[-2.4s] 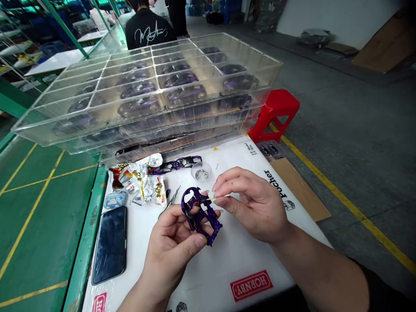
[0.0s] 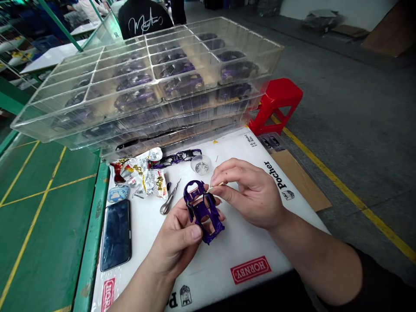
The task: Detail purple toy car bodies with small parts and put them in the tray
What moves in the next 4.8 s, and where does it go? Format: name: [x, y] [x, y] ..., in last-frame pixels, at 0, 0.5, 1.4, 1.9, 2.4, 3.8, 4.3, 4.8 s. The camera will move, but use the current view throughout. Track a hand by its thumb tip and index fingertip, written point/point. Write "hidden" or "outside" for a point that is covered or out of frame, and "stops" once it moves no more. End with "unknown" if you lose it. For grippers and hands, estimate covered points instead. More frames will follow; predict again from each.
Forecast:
purple toy car body: [203, 211] [203, 212] [202, 213] [197, 199] [189, 198] [195, 190] [196, 194] [200, 196]
wooden toothpick: [216, 186] [217, 186] [215, 187] [217, 180] [226, 176] [227, 204] stops
left hand: [207, 229]/[208, 197] [205, 230]/[207, 196] [207, 235]/[206, 196] [200, 212]/[200, 189] [194, 210]/[194, 186] [187, 197]/[189, 197] [187, 201]/[191, 213] [198, 209]/[197, 216]
right hand: [209, 190]/[211, 190] [209, 190]/[211, 191] [208, 191]/[209, 192] [211, 184]/[210, 184] [225, 181]/[221, 177] [207, 184]/[206, 173] [204, 188]/[212, 184] [208, 187]/[213, 183]

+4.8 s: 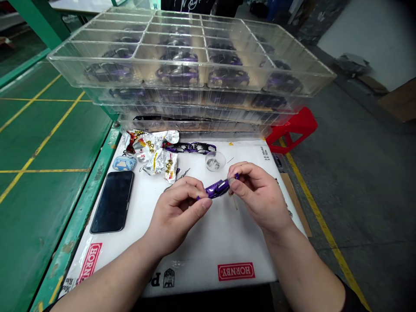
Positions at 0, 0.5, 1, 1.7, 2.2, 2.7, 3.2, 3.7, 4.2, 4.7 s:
purple toy car body: [217, 188] [218, 189] [214, 183] [211, 182] [210, 182] [210, 184] [216, 185] [216, 184] [214, 185] [212, 188]
left hand: [212, 199]/[209, 206] [212, 204]/[212, 208] [199, 178]/[200, 181] [198, 179]/[192, 184] [200, 181]/[191, 185] [200, 183]/[190, 187] [207, 187]/[198, 191] [217, 200]/[206, 179] [210, 201]/[201, 176] [210, 200]/[205, 177]
right hand: [228, 181]/[232, 179] [229, 182]/[234, 181] [230, 178]/[231, 168] [219, 180]/[218, 166] [217, 180]/[216, 168] [217, 181]/[212, 171] [223, 177]/[220, 169] [227, 183]/[225, 175] [235, 178]/[231, 166] [231, 184]/[228, 173]

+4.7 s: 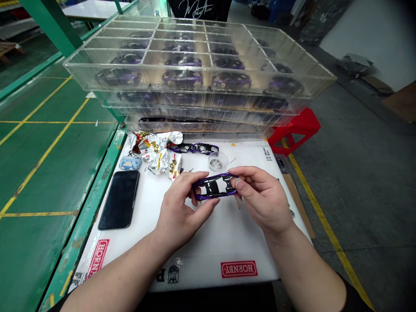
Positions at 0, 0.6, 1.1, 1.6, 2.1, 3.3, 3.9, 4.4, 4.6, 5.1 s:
purple toy car body: [216, 186] [215, 187] [216, 186] [217, 188] [225, 197] [227, 197] [217, 187] [216, 187] stops
left hand: [214, 198]/[209, 176] [212, 198]/[210, 179] [211, 197]/[207, 177] [213, 199]/[212, 181] [222, 211]/[218, 186] [222, 213]/[219, 187] [216, 202]/[212, 177] [216, 202]/[209, 178] [214, 199]/[208, 179] [207, 193]/[207, 180]
right hand: [234, 183]/[231, 172] [234, 182]/[230, 170] [238, 180]/[231, 169] [237, 180]/[231, 171] [222, 217]/[226, 183] [220, 213]/[226, 185] [233, 196]/[235, 176] [233, 194]/[234, 173] [237, 184]/[234, 165] [230, 178]/[228, 177]

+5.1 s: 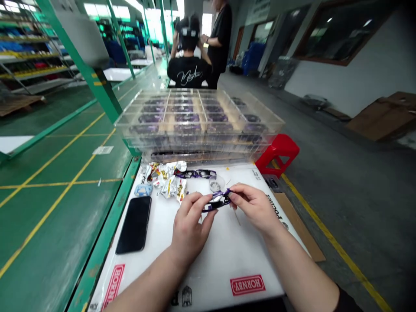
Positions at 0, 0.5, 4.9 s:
purple toy car body: [216, 201] [260, 116] [245, 187]
left hand: [211, 209]/[211, 196] [227, 221]/[219, 231] [236, 219]/[223, 230]
right hand: [228, 194]/[226, 194] [283, 115]/[276, 124] [241, 180]/[241, 175]

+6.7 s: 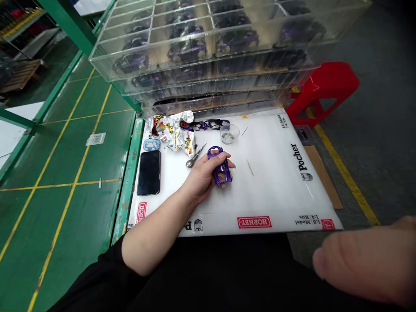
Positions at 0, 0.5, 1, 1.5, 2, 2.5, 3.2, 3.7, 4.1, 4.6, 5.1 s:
purple toy car body: [220, 166] [219, 166] [219, 163] [226, 162] [230, 162] [232, 162] [239, 166] [228, 159] [227, 158] stops
left hand: [228, 153]/[228, 156] [230, 153]/[228, 156] [228, 167]/[225, 157] [232, 168]/[233, 164] [233, 160]/[232, 160] [232, 160]/[231, 159] [232, 162]/[234, 162] [227, 158]/[227, 156] [225, 158]/[226, 153] [223, 157]/[225, 153] [221, 156]/[224, 151]

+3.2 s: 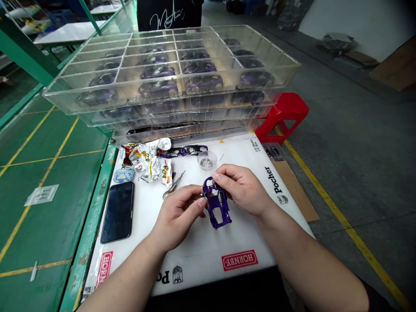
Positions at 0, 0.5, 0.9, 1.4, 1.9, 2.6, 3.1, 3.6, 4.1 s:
purple toy car body: [216, 203] [205, 195] [203, 194] [203, 195] [201, 195] [199, 195] stops
left hand: [208, 199]/[211, 196] [204, 194]/[205, 189] [201, 194]/[203, 187] [199, 194]/[202, 187] [197, 193]/[201, 184] [193, 189]/[196, 184] stops
right hand: [210, 174]/[214, 187] [207, 183]/[208, 185] [208, 185]/[205, 184] [210, 186]/[204, 185] [210, 186]/[202, 185] [208, 190]/[202, 186] [210, 185]/[203, 181] [209, 190]/[203, 181] [208, 190]/[204, 182]

